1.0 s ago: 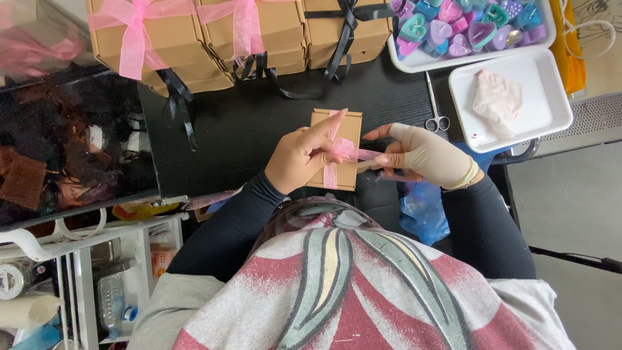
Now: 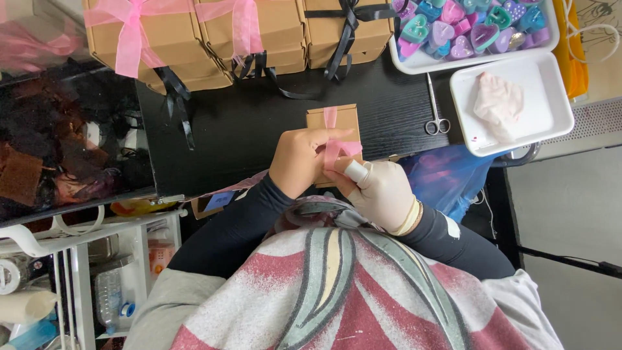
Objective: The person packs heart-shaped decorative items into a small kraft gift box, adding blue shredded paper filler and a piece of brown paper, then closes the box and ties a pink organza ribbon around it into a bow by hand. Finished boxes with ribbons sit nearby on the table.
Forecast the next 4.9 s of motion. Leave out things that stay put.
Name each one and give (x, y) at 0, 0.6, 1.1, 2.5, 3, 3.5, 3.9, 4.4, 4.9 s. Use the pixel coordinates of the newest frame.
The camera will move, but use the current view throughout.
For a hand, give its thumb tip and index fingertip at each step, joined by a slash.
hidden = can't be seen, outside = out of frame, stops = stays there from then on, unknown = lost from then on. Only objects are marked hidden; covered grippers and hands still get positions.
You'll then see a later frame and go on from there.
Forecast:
left hand: (338, 149)/(350, 127) (340, 153)/(346, 146) (351, 155)/(346, 144) (292, 163)/(279, 147) (297, 161)/(287, 148) (293, 157)/(283, 147) (297, 163)/(287, 154) (300, 167)/(288, 158) (311, 171)/(310, 164)
right hand: (332, 177)/(338, 169) (354, 151)/(362, 146) (351, 153)/(367, 134) (373, 146)/(379, 154) (358, 161)/(368, 136) (426, 125)/(413, 135) (417, 132)/(425, 145) (427, 122)/(433, 140) (417, 122)/(423, 122)

